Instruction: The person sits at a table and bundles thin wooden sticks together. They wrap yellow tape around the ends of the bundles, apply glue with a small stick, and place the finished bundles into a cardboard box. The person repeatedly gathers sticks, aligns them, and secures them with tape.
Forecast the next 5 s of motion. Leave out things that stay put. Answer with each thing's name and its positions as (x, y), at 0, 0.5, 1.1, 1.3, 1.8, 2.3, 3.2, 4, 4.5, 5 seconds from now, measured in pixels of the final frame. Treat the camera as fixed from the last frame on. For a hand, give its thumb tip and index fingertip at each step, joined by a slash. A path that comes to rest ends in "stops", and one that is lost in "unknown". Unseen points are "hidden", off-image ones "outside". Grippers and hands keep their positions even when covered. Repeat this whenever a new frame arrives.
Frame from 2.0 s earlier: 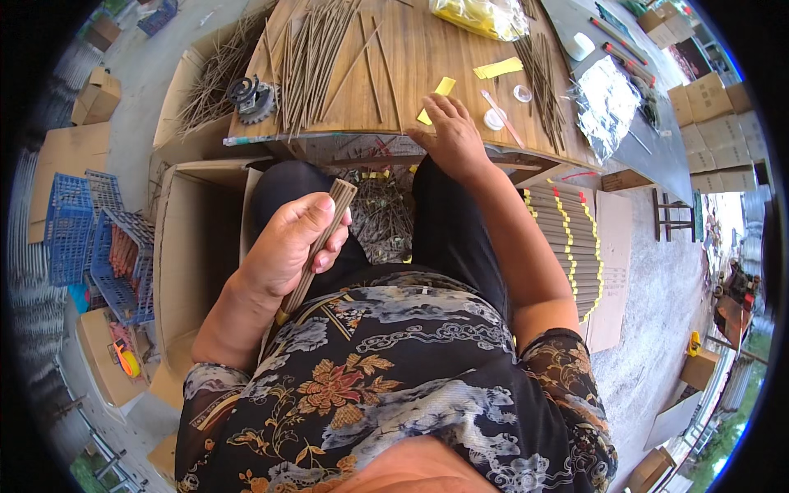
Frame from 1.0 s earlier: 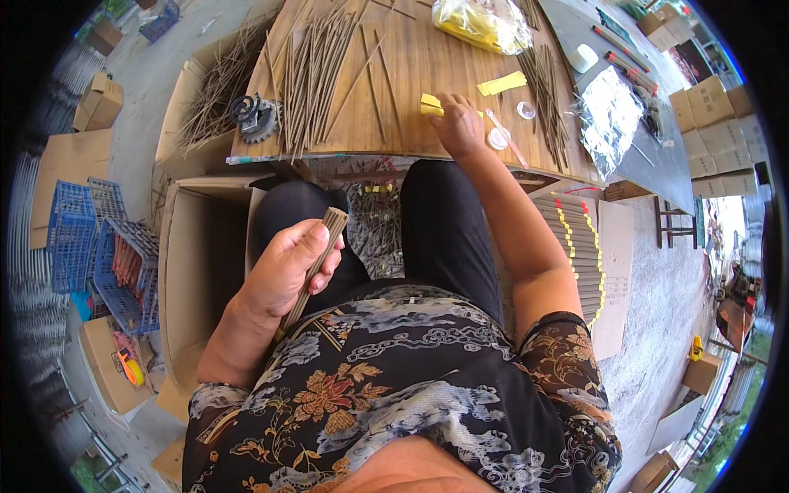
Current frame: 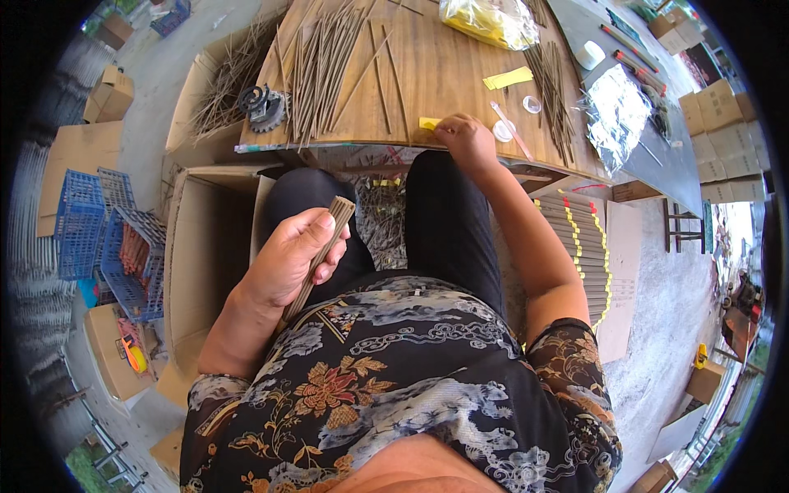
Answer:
bundle of brown sticks with yellow bands: (313, 269) (327, 295) (368, 299) (364, 298) (363, 295) (359, 298) (380, 292) (377, 309) (381, 318) (375, 324)
yellow paper strip: (436, 124) (454, 159) (421, 305) (417, 303) (416, 300) (407, 295) (379, 253) (374, 262) (388, 280) (407, 309)
yellow paper strip: (445, 124) (445, 98) (455, 102) stops
left hand: (328, 213)/(345, 236) (354, 235)/(367, 251) (378, 277)/(392, 272) (373, 276)/(388, 270) (352, 262)/(386, 270) (355, 258)/(380, 279) (375, 270)/(381, 224) (388, 266)/(405, 292) (395, 280)/(413, 291) (395, 278)/(417, 299)
right hand: (442, 129)/(442, 129) (462, 127)/(455, 124) (389, 279)/(403, 278) (382, 274)/(400, 274) (374, 273)/(402, 271) (376, 275)/(403, 261) (393, 271)/(382, 266) (406, 285)/(400, 268) (411, 286)/(404, 277) (415, 303)/(407, 297)

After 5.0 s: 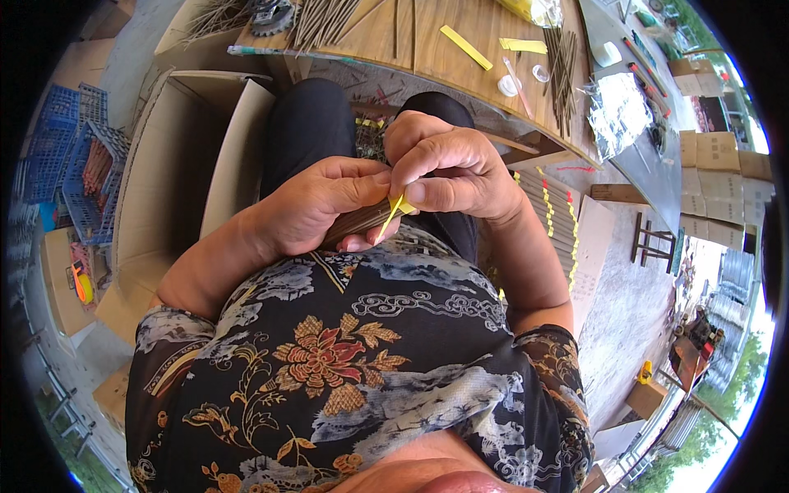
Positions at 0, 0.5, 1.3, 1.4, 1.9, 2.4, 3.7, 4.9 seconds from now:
bundle of brown sticks with yellow bands: (353, 223) (345, 207) (336, 194) (336, 193) (332, 192) (341, 199) (349, 141) (346, 132)
yellow paper strip: (398, 205) (396, 181) (376, 144) (376, 144) (374, 142) (388, 139) (399, 103) (391, 88)
pink-white glue applicator stick: (517, 86) (517, 86) (517, 86) (517, 86) (517, 86) (517, 86) (513, 77) (532, 96)
left hand: (388, 169)/(408, 202) (376, 155)/(397, 169) (356, 133)/(374, 134) (354, 131)/(373, 132) (349, 131)/(380, 129) (370, 137)/(396, 145) (393, 91)/(398, 104) (381, 75)/(392, 90)
right hand: (408, 201)/(399, 193) (494, 131)/(432, 94) (379, 165)/(402, 160) (379, 167)/(405, 160) (374, 167)/(406, 147) (382, 171)/(403, 128) (517, 88)/(521, 98) (545, 102)/(543, 109)

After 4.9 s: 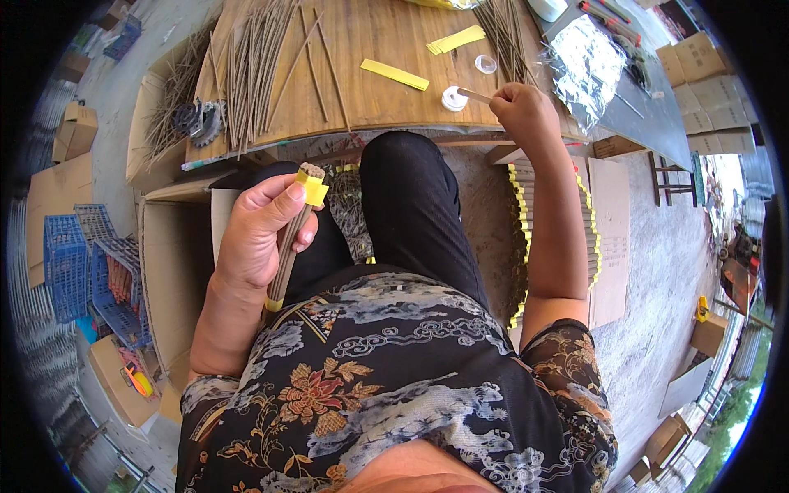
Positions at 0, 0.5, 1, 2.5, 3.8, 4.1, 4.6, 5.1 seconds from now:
bundle of brown sticks with yellow bands: (286, 253) (278, 258) (269, 270) (253, 296) (252, 296) (254, 293) (265, 267) (268, 255)
yellow paper strip: (311, 189) (298, 189) (288, 191) (256, 195) (260, 194) (266, 200) (274, 177) (294, 160)
pink-white glue applicator stick: (482, 97) (480, 103) (479, 100) (294, 204) (286, 210) (281, 187) (461, 99) (460, 95)
left hand: (292, 185)/(315, 186) (277, 187)/(302, 185) (260, 190)/(293, 189) (225, 204)/(266, 192) (228, 209)/(269, 195) (234, 200)/(279, 195) (243, 178)/(285, 181) (271, 162)/(299, 157)
right hand: (497, 100)/(499, 107) (492, 116)/(493, 112) (489, 119)/(492, 113) (337, 217)/(334, 199) (322, 226)/(317, 207) (326, 206)/(322, 184) (465, 110)/(471, 106) (445, 97)/(459, 83)

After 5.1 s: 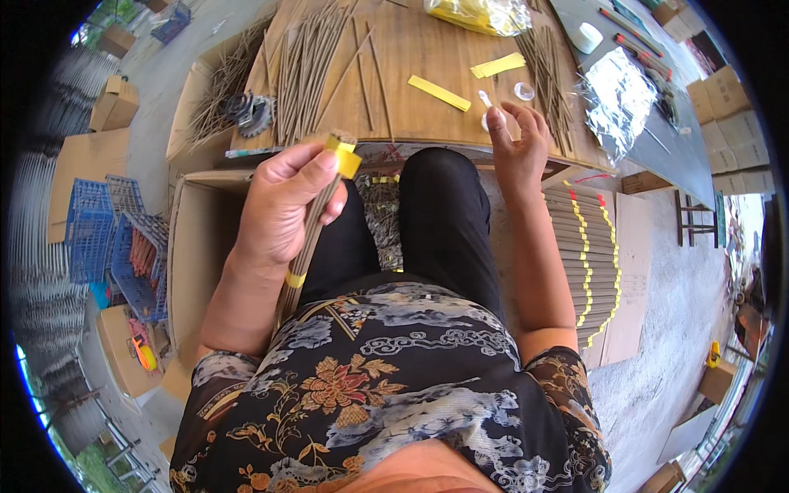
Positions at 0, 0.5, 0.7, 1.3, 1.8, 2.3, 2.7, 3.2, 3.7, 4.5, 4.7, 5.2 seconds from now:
bundle of brown sticks with yellow bands: (307, 240) (304, 289) (303, 296) (293, 297) (290, 300) (191, 234) (227, 196) (277, 191) (503, 232) (567, 332) (565, 327) (556, 335)
yellow paper strip: (343, 157) (342, 190) (343, 196) (332, 191) (327, 193) (308, 291) (363, 290) (405, 290) (473, 287) (530, 338) (527, 336) hidden
left hand: (323, 154)/(347, 156) (322, 197)/(358, 190) (311, 200)/(353, 204) (302, 182)/(351, 177) (293, 188)/(346, 181) unknown
right hand: (483, 118)/(497, 106) (338, 222)/(336, 177) (345, 225)/(338, 181) (353, 227)/(331, 173) (348, 213)/(318, 152) (295, 242)/(278, 207) (324, 238)/(305, 242) (360, 236)/(334, 245) (446, 253)/(433, 235) (551, 325)/(546, 331) (546, 323)/(544, 330) (539, 322)/(540, 327)

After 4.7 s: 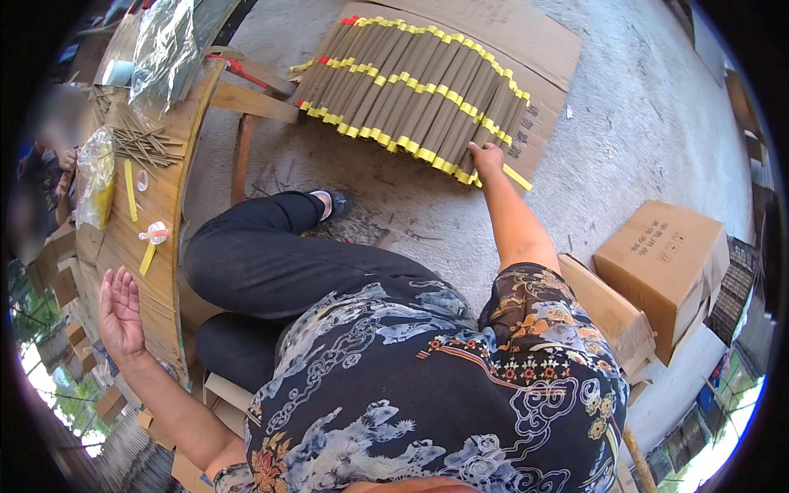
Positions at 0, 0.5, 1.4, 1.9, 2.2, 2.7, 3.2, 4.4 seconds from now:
left hand: (106, 287)/(112, 270) (118, 308)/(123, 294) (228, 417)/(231, 416) (306, 380)/(309, 380) (304, 370)/(303, 369) (313, 355)/(309, 354) (314, 357)/(310, 354) (309, 361)/(311, 358)
right hand: (469, 147)/(479, 151) (472, 148)/(478, 149) (248, 181)/(258, 180) (164, 317)/(166, 316) (161, 323)/(163, 322) (167, 339)/(165, 339) (171, 339)/(169, 338) (172, 336)/(170, 333)

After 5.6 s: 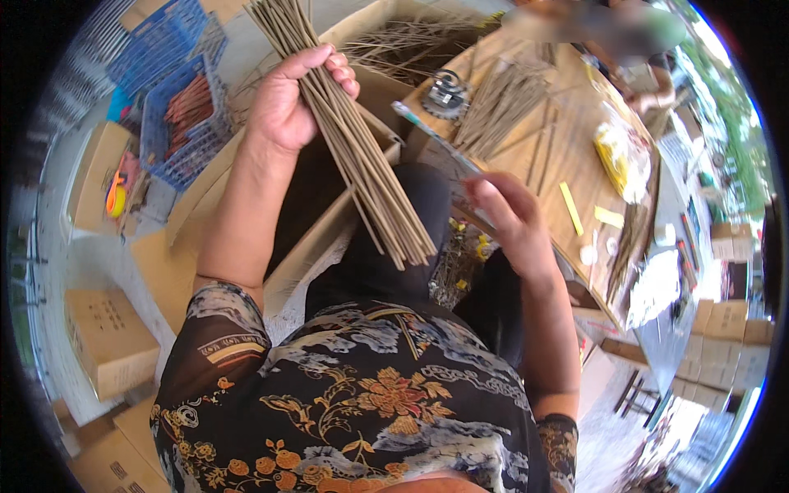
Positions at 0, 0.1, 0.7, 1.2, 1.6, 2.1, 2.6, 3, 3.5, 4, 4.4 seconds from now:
bunch of loose brown sticks: (345, 129) (383, 149) (485, 196) (493, 210) (514, 214) (532, 198) (523, 195) (529, 199) (546, 194) (528, 202) (530, 213)
single thin brown stick: hidden hidden hidden hidden (464, 123) outside hidden hidden hidden hidden hidden
single thin brown stick: hidden hidden hidden hidden hidden hidden (522, 123) outside hidden hidden hidden
left hand: (326, 50)/(334, 50) (369, 62)/(376, 63) (470, 98)/(499, 102) (432, 81)/(471, 87) (442, 105)/(462, 114) outside (536, 96)/(525, 103) outside (504, 75)/(501, 89) (530, 155)/(518, 152) (519, 174)/(509, 159)
right hand: (483, 189)/(472, 187) (481, 185)/(455, 184) (483, 293)/(471, 272) (499, 313)/(488, 291) (508, 303)/(498, 283) (504, 285)/(504, 267) (494, 279)/(498, 262) (507, 288)/(505, 269) (515, 275)/(512, 254) (501, 284)/(502, 265) (494, 298)/(497, 278)

